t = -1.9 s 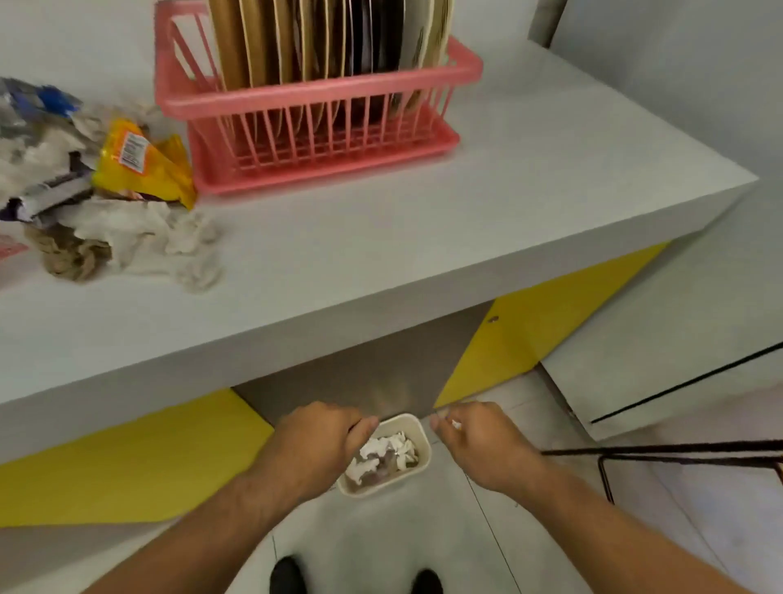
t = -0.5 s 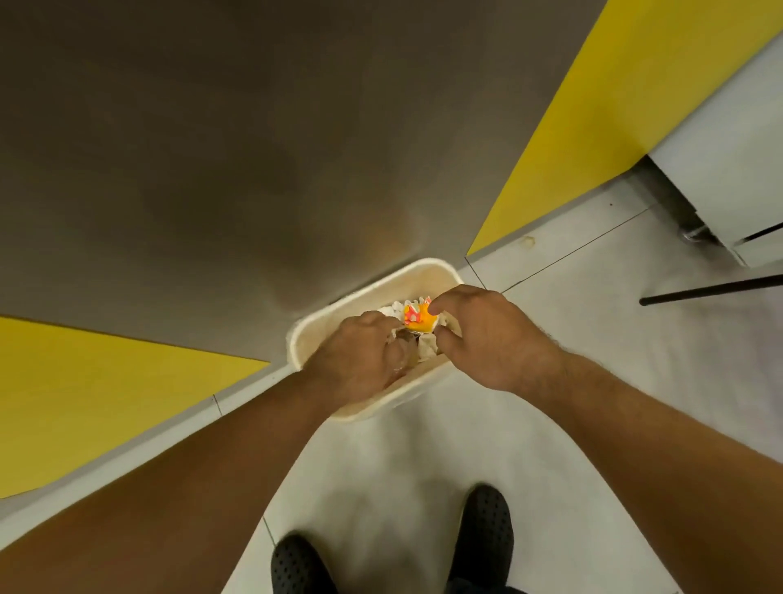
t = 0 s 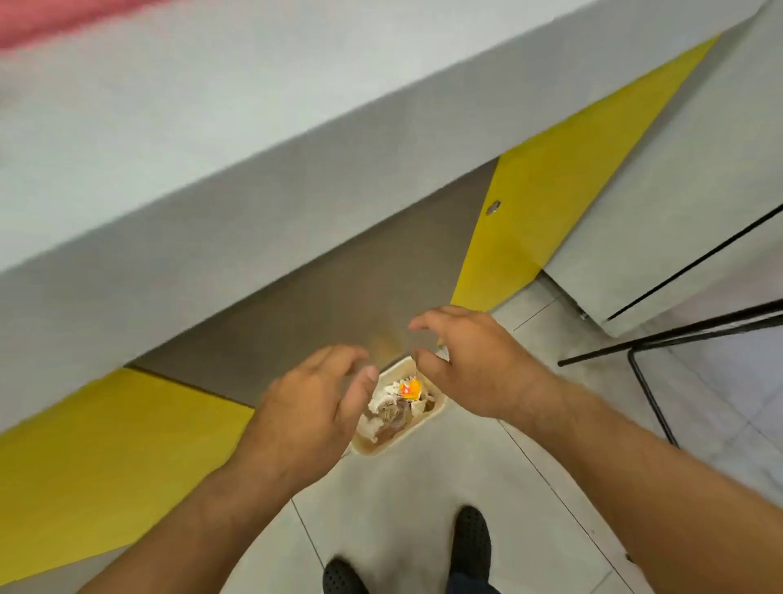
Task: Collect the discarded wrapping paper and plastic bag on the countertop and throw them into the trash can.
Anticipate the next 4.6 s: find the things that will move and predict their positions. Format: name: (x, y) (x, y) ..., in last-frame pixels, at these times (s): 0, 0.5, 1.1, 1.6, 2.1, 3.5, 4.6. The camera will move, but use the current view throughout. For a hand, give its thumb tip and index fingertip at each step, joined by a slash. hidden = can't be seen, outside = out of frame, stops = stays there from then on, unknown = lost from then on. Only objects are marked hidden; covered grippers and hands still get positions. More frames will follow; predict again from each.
right hand: (417, 344)/(406, 320) (285, 99)/(290, 33) outside/(8, 39) outside outside outside outside

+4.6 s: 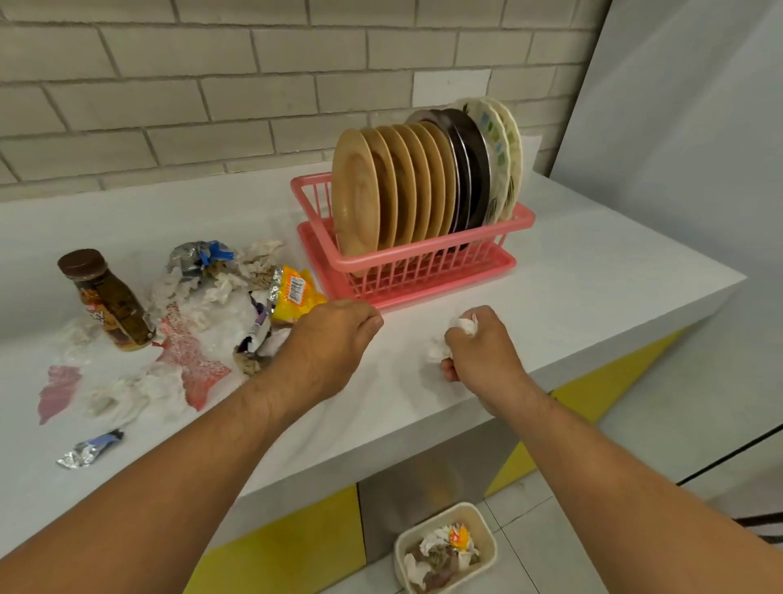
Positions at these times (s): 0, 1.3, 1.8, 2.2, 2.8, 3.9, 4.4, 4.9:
large crumpled white tissue: (450, 339) (522, 544) (479, 550) (456, 553) stops
left hand: (378, 313)/(375, 323) (475, 530)/(468, 549) (447, 589)/outside (443, 556)/(442, 561) (471, 535)/(468, 531) (414, 396)/(405, 382) (322, 365)/(326, 356) (218, 331)/(231, 326)
right hand: (456, 331)/(451, 323) (526, 547)/(517, 548) (459, 546)/(461, 541) (467, 548)/(462, 532) (495, 536)/(491, 516) (433, 378)/(429, 355) (349, 372)/(354, 354) (308, 361)/(309, 335)

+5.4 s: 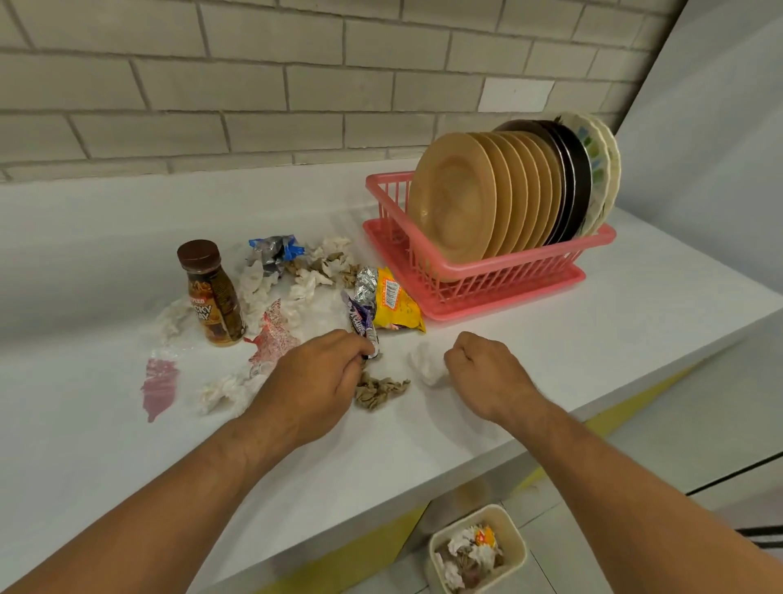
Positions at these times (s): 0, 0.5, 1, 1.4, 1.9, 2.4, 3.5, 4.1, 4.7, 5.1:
crumpled brown paper: (378, 391) (394, 387) hidden hidden hidden hidden hidden hidden hidden hidden
purple foil wrapper: (362, 322) (362, 322) (362, 322) (362, 322) (355, 308) (374, 279) (540, 313) (602, 390) (576, 533) (527, 553)
left hand: (355, 354)/(373, 347) (392, 381)/(384, 359) (389, 372)/(385, 362) (408, 358)/(381, 366) (344, 326)/(309, 365) (323, 316)/(290, 353) (487, 316)/(466, 347) (580, 368)/(544, 401) (548, 512)/(544, 517) (497, 570)/(500, 584)
right hand: (452, 351)/(459, 369) (452, 389)/(415, 361) (430, 384)/(453, 392) (431, 337)/(442, 368) (353, 309)/(373, 352) (387, 285)/(399, 306) (561, 292)/(540, 280) (589, 366)/(600, 394) (590, 511)/(578, 516) (527, 538)/(530, 541)

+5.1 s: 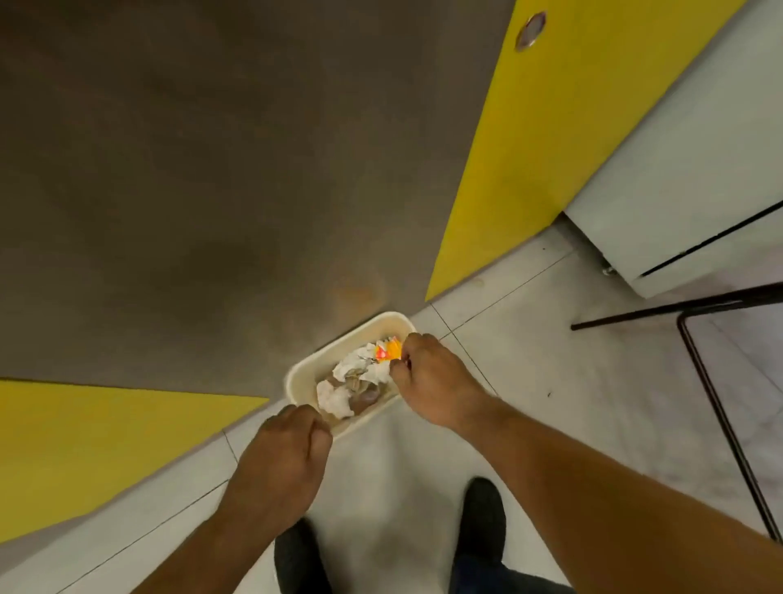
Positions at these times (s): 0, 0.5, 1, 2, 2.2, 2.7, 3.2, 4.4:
purple foil wrapper: (372, 386) (378, 392) (380, 359) stops
left hand: (317, 419)/(321, 439) (341, 384)/(349, 385) (351, 374)/(349, 365) unknown
right hand: (396, 355)/(407, 356) (364, 377)/(367, 350) (379, 360)/(385, 341) unknown

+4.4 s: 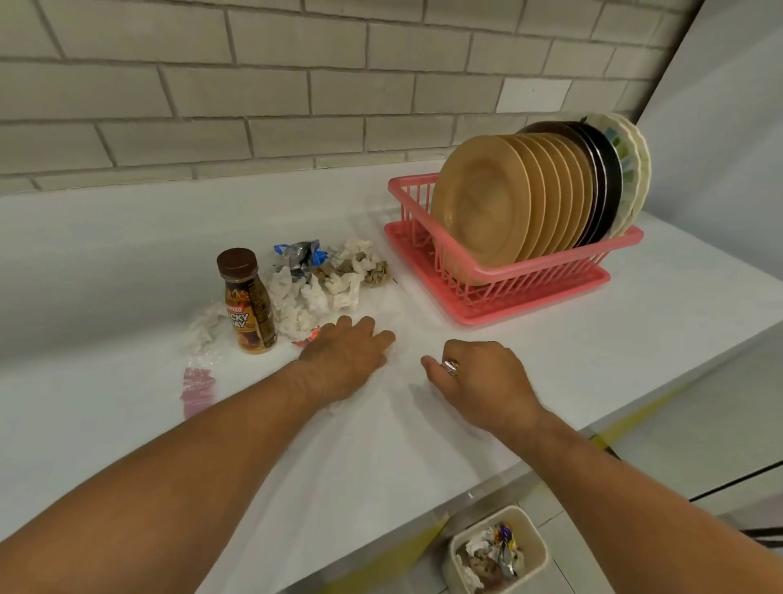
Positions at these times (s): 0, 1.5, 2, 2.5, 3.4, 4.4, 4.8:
yellow snack bag: (450, 365) hidden hidden (607, 384) outside (505, 544) (498, 554)
clear plastic bag with red print: (311, 336) (307, 333) (344, 297) (554, 348) (570, 580) (493, 579) (494, 576)
crumpled white paper napkin: hidden (320, 365) (411, 375) (620, 391) (637, 591) (505, 530) hidden
left hand: (377, 353)/(391, 331) (339, 334)/(310, 248) (345, 306)/(361, 295) (563, 365)/(580, 348) outside (490, 570)/(491, 568) (493, 566)/(486, 548)
right hand: (426, 356)/(453, 374) (334, 371)/(353, 369) (430, 358)/(399, 351) (586, 397)/(604, 392) outside (512, 545)/(505, 530) (504, 542)/(496, 540)

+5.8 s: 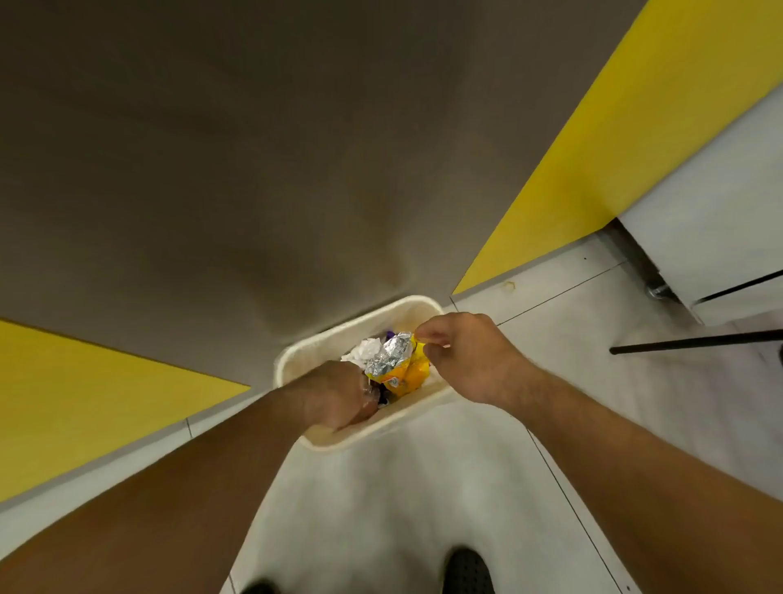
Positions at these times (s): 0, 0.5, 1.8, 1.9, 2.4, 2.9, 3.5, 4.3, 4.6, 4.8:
clear plastic bag with red print: (368, 394) (336, 396) stops

